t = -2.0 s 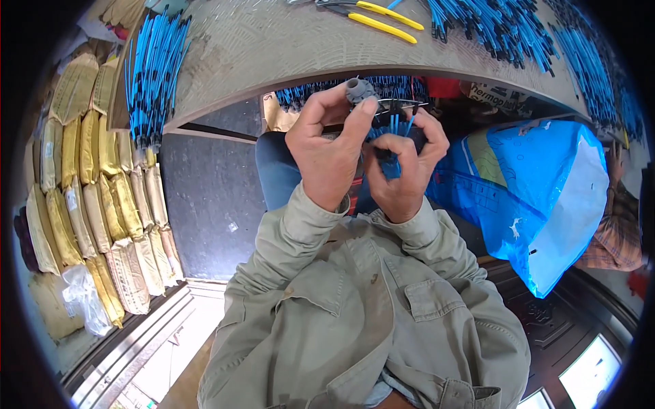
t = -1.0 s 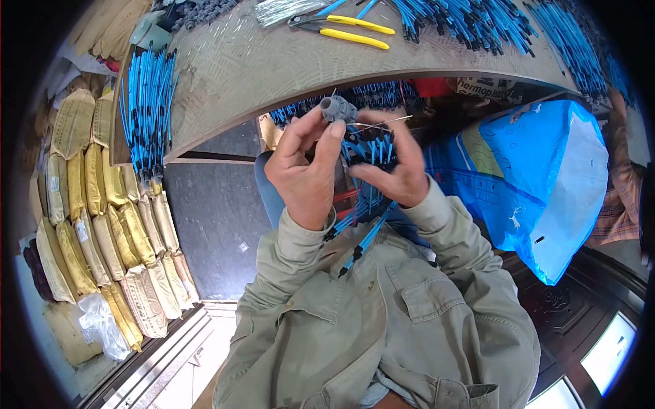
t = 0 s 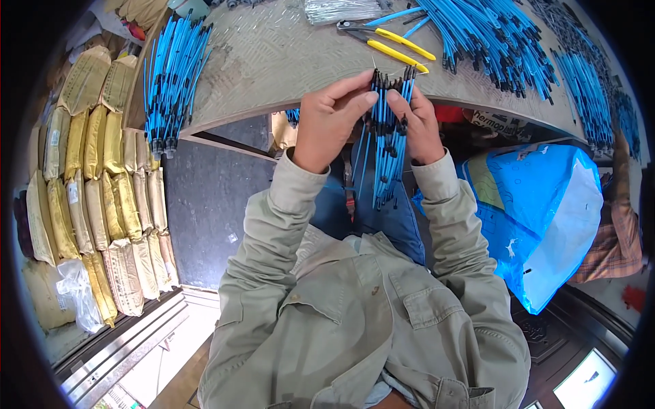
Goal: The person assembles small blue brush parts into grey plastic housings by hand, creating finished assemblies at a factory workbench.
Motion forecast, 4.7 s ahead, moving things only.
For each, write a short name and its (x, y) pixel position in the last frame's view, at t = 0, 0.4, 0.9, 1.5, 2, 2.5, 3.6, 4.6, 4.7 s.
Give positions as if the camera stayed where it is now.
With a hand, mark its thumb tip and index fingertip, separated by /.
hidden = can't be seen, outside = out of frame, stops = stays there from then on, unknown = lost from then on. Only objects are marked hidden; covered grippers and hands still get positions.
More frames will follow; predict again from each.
wired bundle of blue rods with black tips: (389, 133) (386, 176) (385, 189) (386, 186) (397, 189) (419, 169) (401, 194) (395, 192) (394, 191)
left hand: (371, 96)/(371, 79) (373, 144)/(357, 115) (366, 170)/(363, 153) (359, 157)/(365, 152) (369, 140)/(371, 141) (389, 227)/(381, 176) (365, 133)/(371, 144) (383, 153)/(395, 131) (386, 151)/(398, 128)
right hand: (393, 95)/(381, 86) (385, 147)/(374, 130) (372, 183)/(369, 163) (375, 175)/(373, 169) (387, 174)/(385, 149) (418, 135)/(410, 126) (385, 185)/(379, 170) (379, 186)/(371, 176) (378, 186)/(371, 176)

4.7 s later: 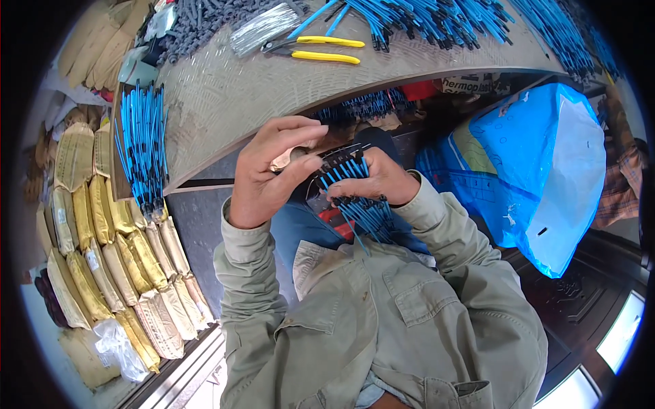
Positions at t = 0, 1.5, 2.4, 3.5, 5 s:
wired bundle of blue rods with black tips: (356, 194) (359, 197) (362, 201) (362, 213) (371, 186)
left hand: (323, 162)/(326, 136) (339, 145)/(342, 139) (350, 146)/(351, 143) (350, 136)/(347, 133) (332, 172)/(334, 155)
right hand: (336, 194)/(329, 186) (335, 176)/(338, 188) (333, 179)/(326, 182) (335, 186)/(324, 176) (362, 161)/(347, 163)

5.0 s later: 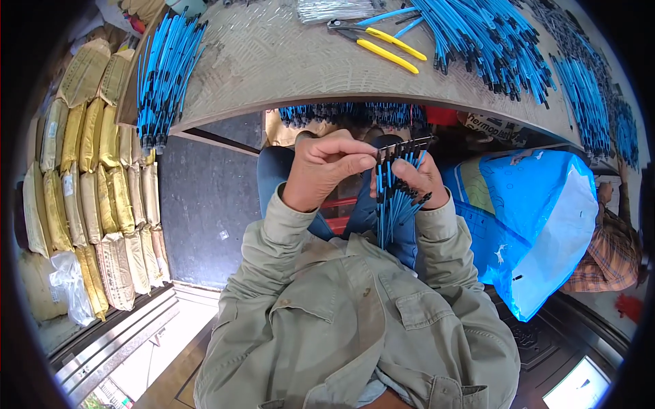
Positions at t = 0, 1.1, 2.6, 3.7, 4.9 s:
wired bundle of blue rods with black tips: (397, 189) (381, 191) (400, 189) (380, 180) (298, 188)
left hand: (367, 164)/(372, 148) (349, 156)/(349, 150) (356, 235)/(339, 196) (389, 220)/(375, 192) (261, 176)/(263, 172)
right hand: (397, 163)/(377, 161) (358, 181)/(356, 177) (384, 168)/(376, 169) (360, 176)/(355, 172) (287, 191)/(285, 179)

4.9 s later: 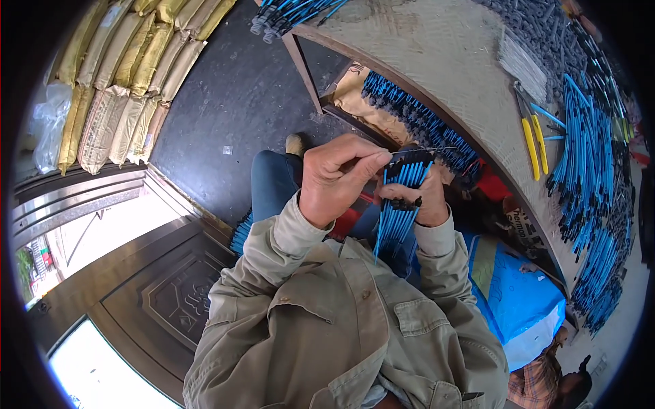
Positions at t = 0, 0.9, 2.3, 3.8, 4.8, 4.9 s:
grey plastic housing: hidden hidden hidden (249, 199) (479, 208) (481, 208)
wired bundle of blue rods with black tips: (401, 197) (386, 168) (316, 124) (309, 178) (478, 261) (475, 265)
left hand: (380, 161)/(384, 158) (279, 131)/(289, 132) (360, 175)/(360, 177) (250, 198)/(250, 192) (476, 201)/(481, 189) (476, 200)/(482, 190)
right hand: (382, 188)/(385, 174) (370, 150)/(369, 147) (313, 123)/(313, 122) (316, 167)/(311, 153) (471, 252)/(471, 239) (468, 254)/(468, 241)

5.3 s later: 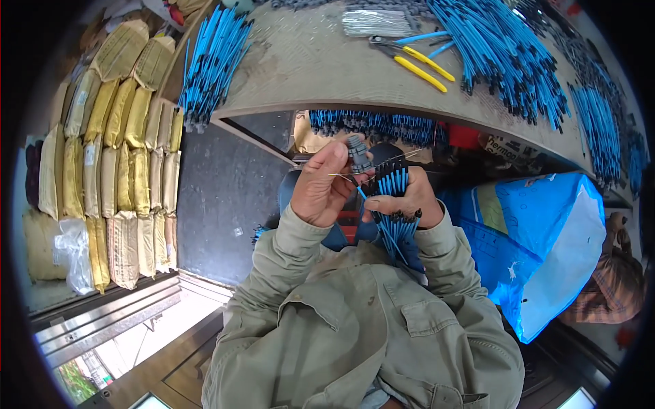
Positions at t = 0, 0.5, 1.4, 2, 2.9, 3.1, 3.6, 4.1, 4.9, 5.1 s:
grey plastic housing: (358, 153) (367, 154) (384, 153) (381, 160) (390, 159) (388, 159) (385, 159) (386, 162) (397, 182) (396, 185)
wired bundle of blue rods with black tips: (391, 204) (395, 201) (409, 199) (409, 200) (414, 204) (414, 204) (407, 203) (414, 200) (421, 217) (421, 218)
left hand: (336, 147)/(356, 139) (345, 147)/(363, 138) (364, 160)/(378, 139) (389, 185)/(382, 145) (399, 178)/(387, 142) (395, 173)/(383, 142) (379, 167)/(380, 145) (383, 175)/(378, 148) (408, 212)/(392, 169) (407, 210)/(393, 168)
right hand: (370, 205)/(364, 185) (374, 199)/(371, 174) (389, 192)/(387, 182) (390, 200)/(387, 182) (394, 198)/(395, 188) (392, 200)/(395, 191) (397, 191)/(389, 177) (409, 186)/(403, 158) (410, 210)/(411, 194) (408, 213)/(410, 198)

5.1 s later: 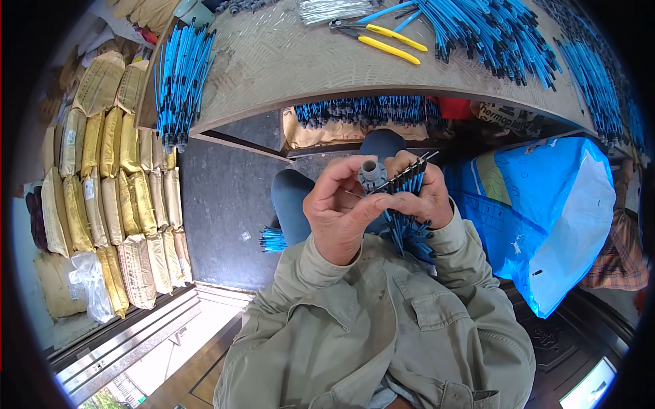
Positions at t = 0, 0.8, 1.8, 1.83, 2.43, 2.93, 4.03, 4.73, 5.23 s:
grey plastic housing: (372, 174) (368, 168) (378, 160) (379, 159) (381, 173) (382, 178) (403, 239) (394, 173) (371, 165)
wired bundle of blue rods with black tips: (406, 204) (402, 204) (408, 199) (408, 198) (410, 207) (410, 213) (444, 252) (420, 219) (399, 208)
left hand: (387, 199)/(366, 156) (368, 185)/(361, 151) (365, 172)/(377, 141) (366, 171)/(379, 142) (368, 185)/(383, 156) (367, 186)/(386, 162) (393, 246)/(413, 218) (383, 201)/(387, 162) (372, 182)/(368, 155)
right hand: (390, 202)/(394, 184) (382, 205)/(390, 178) (408, 177)/(386, 157) (408, 177)/(389, 160) (409, 183)/(400, 179) (401, 189)/(395, 185) (418, 251)/(397, 234) (393, 194)/(411, 189) (374, 189)/(372, 157)

